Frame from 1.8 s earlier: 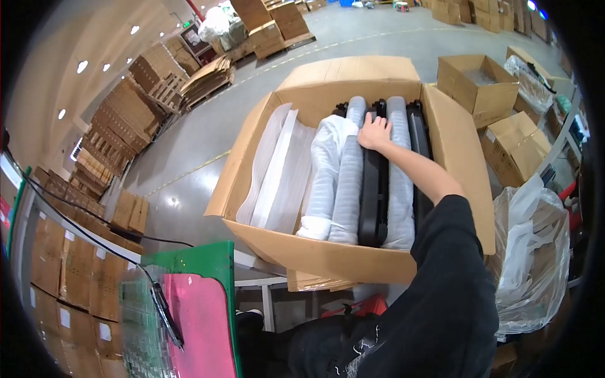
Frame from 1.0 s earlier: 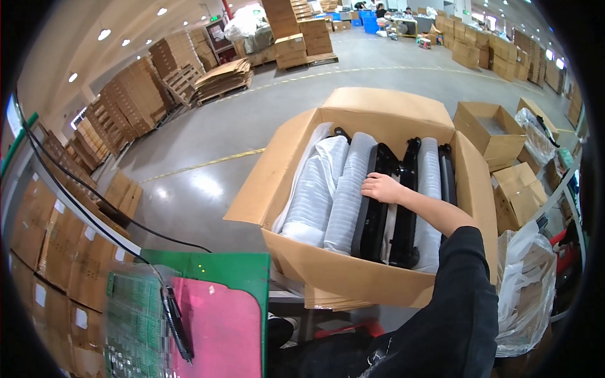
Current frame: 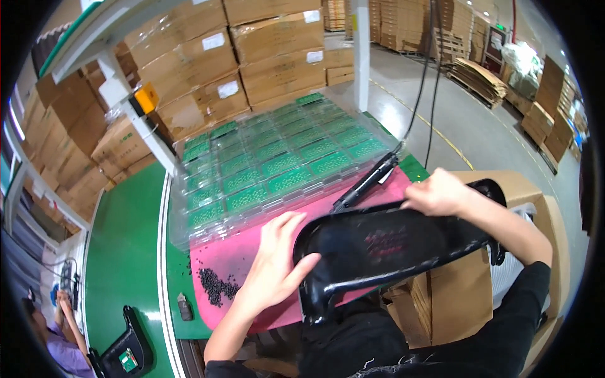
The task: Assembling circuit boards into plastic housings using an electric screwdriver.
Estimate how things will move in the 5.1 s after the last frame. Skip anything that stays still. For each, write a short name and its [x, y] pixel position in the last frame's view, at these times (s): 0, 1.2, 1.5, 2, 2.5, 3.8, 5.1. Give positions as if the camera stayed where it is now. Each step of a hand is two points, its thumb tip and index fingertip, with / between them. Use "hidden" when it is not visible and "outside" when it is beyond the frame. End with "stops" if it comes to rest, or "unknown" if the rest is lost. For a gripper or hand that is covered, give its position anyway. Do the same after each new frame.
black plastic housing: [389, 246] [341, 255] stops
green circuit board: hidden hidden hidden hidden hidden [285, 128] [338, 263]
left hand: [314, 255]/[303, 217] [291, 256]/[278, 239] [293, 256]/[280, 237] [292, 257]/[282, 236] [301, 251]/[289, 226] [285, 239]/[258, 202] [316, 285]/[315, 249]
right hand: [405, 208]/[422, 197] [315, 171]/[261, 210] [320, 176]/[266, 209] [322, 185]/[269, 211] [300, 218]/[284, 216] [320, 155]/[296, 127] [366, 259]/[354, 236]

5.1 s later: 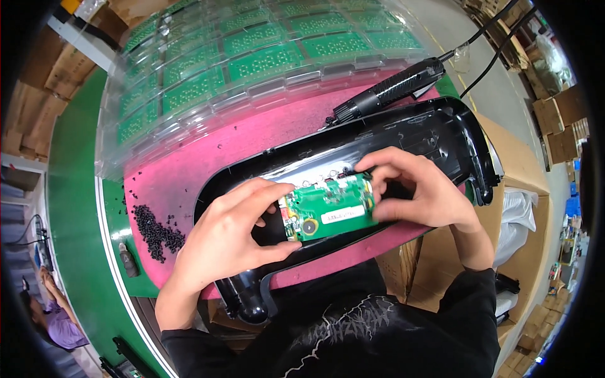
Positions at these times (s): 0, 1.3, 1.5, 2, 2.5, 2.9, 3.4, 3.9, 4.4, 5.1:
green circuit board: [328, 208] [329, 187] [323, 190] stops
black electric screwdriver: [388, 92] [388, 92] [388, 92] [394, 83] [376, 52] [354, 138] [389, 174] [389, 197] [431, 128] [402, 125]
bunch of small black screws: hidden hidden hidden hidden [171, 182] [278, 199] [286, 194] [286, 201] [290, 207] [301, 211]
left hand: [292, 244]/[294, 187] [299, 225]/[290, 174] [294, 215]/[273, 169] [182, 218]/[170, 207] [179, 190]/[177, 178] [275, 202]/[267, 189] [282, 203]/[281, 192] [286, 209]/[288, 199] [284, 210]/[280, 202] [294, 228]/[292, 222]
right hand: [375, 214]/[361, 171] [374, 201]/[356, 154] [382, 205]/[357, 137] [431, 65]/[427, 44] [407, 15]/[368, 6] [497, 81]/[392, 19] [550, 190]/[491, 99] [539, 244]/[512, 140] [492, 138]/[424, 80] [449, 123]/[391, 87]

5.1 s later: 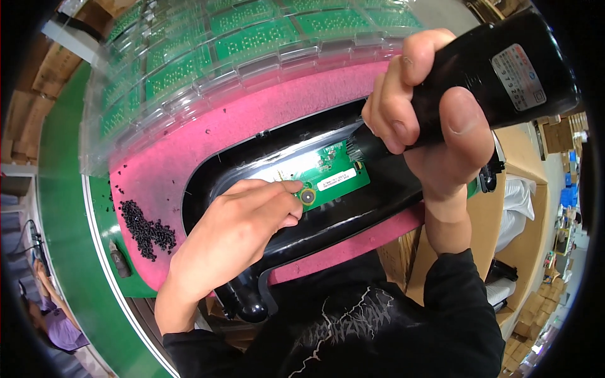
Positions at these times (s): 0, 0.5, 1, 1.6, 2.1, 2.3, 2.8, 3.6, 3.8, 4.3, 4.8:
black electric screwdriver: [449, 99] [446, 153] [412, 186] [376, 212] [369, 183] [325, 171] [337, 127] [414, 171] [415, 180] [317, 255] [370, 130]
bunch of small black screws: [299, 201] [296, 197] [302, 200] [289, 189] [264, 165] [266, 167] [281, 183] [293, 198] [278, 184] [281, 177] hidden
left hand: [291, 220]/[289, 214] [299, 206]/[288, 195] [300, 214]/[288, 197] [279, 200]/[283, 186] [263, 170]/[257, 165] [262, 172]/[255, 168] [277, 190]/[272, 181] [293, 201]/[281, 190] [273, 188]/[266, 181] [276, 181]/[262, 181] [269, 201]/[264, 179]
right hand: [480, 104]/[406, 59] [562, 160]/[504, 87] [551, 205]/[496, 127] [516, 273]/[462, 155] [485, 195]/[386, 99] [282, 238]/[289, 107] [321, 171]/[280, 91] [545, 159]/[464, 94] [547, 189]/[438, 103] [386, 332]/[326, 165] [271, 257]/[257, 178]

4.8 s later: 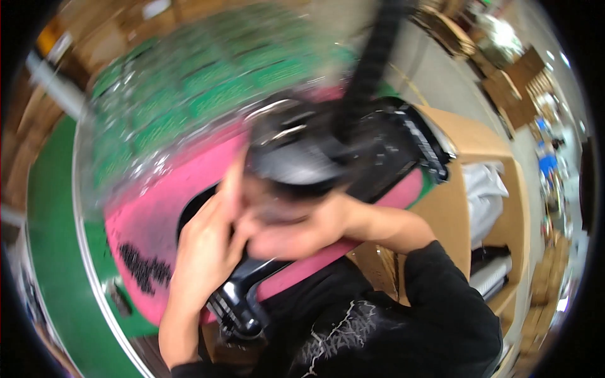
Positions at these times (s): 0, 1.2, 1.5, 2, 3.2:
black plastic housing: [345, 180] [345, 180] [345, 180] [345, 180] [279, 208]
black electric screwdriver: [293, 156] [398, 195] [407, 144] [385, 140] [376, 132]
left hand: [242, 231]/[235, 214] [267, 256]/[264, 240] [265, 242]/[255, 199] [261, 249]/[256, 207] [211, 207]/[203, 180]
right hand: [240, 250]/[225, 201] [495, 210]/[395, 156] [436, 162]/[364, 123] [381, 161]/[339, 133] [354, 165]/[317, 128]

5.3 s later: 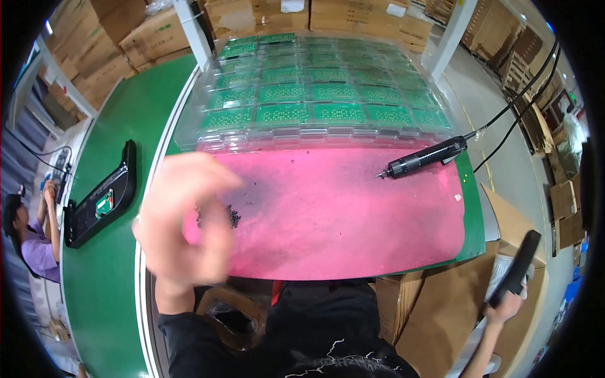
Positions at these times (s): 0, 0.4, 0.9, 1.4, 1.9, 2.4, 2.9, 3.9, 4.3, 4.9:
black plastic housing: [516, 269] [479, 263] [364, 223] [353, 224] [340, 214] stops
green circuit board: [238, 51] [238, 51] [238, 51] [234, 50] [238, 34] [345, 209] [344, 242] [335, 206] [335, 208] [329, 207]
left hand: [223, 204]/[224, 180] [239, 360]/outside [294, 195]/[295, 172] [301, 191]/[288, 186] [282, 155]/[249, 116] [308, 240]/[335, 224] [306, 256]/[325, 232] [298, 233]/[309, 193] [301, 233]/[310, 194] [299, 213]/[298, 181]
right hand: [497, 295]/[504, 289] [434, 277]/[436, 270] [313, 285]/[303, 271] [240, 70]/[244, 57] [269, 69]/[256, 37] [374, 223]/[384, 179] [390, 244]/[380, 240] [363, 227]/[364, 194] [365, 229]/[365, 194] [384, 213]/[387, 173]

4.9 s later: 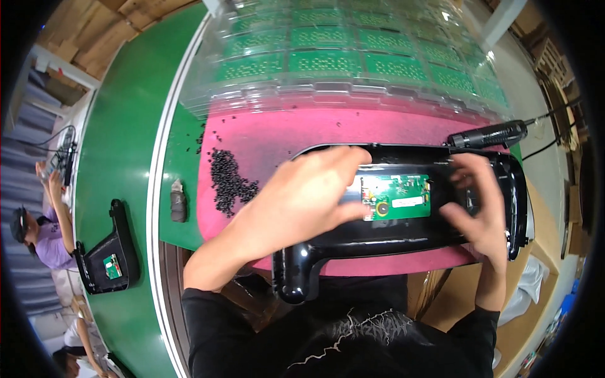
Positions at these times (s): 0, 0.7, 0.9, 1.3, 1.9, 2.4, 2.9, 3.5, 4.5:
black electric screwdriver: [487, 136] [490, 111] [484, 91] [490, 147] [496, 181] [497, 174] [511, 147] [510, 144] [490, 164]
bunch of small black screws: hidden [234, 145] [237, 120] [387, 169] [393, 180] [387, 188] [372, 167] [379, 192] [372, 188]
left hand: [359, 202]/[362, 159] [224, 147]/[226, 141] [235, 125]/[240, 117] [376, 170]/[384, 157] [383, 188]/[386, 160] [383, 196]/[385, 172] [364, 164]/[368, 159] [364, 197]/[374, 194] [375, 193]/[382, 182]
right hand: [452, 207]/[462, 159] [513, 92]/[513, 88] [506, 78]/[487, 71] [562, 137]/[518, 90] [571, 238]/[555, 163] [564, 254]/[549, 163] [561, 178]/[505, 109] [527, 154]/[477, 108] [558, 207]/[513, 133]

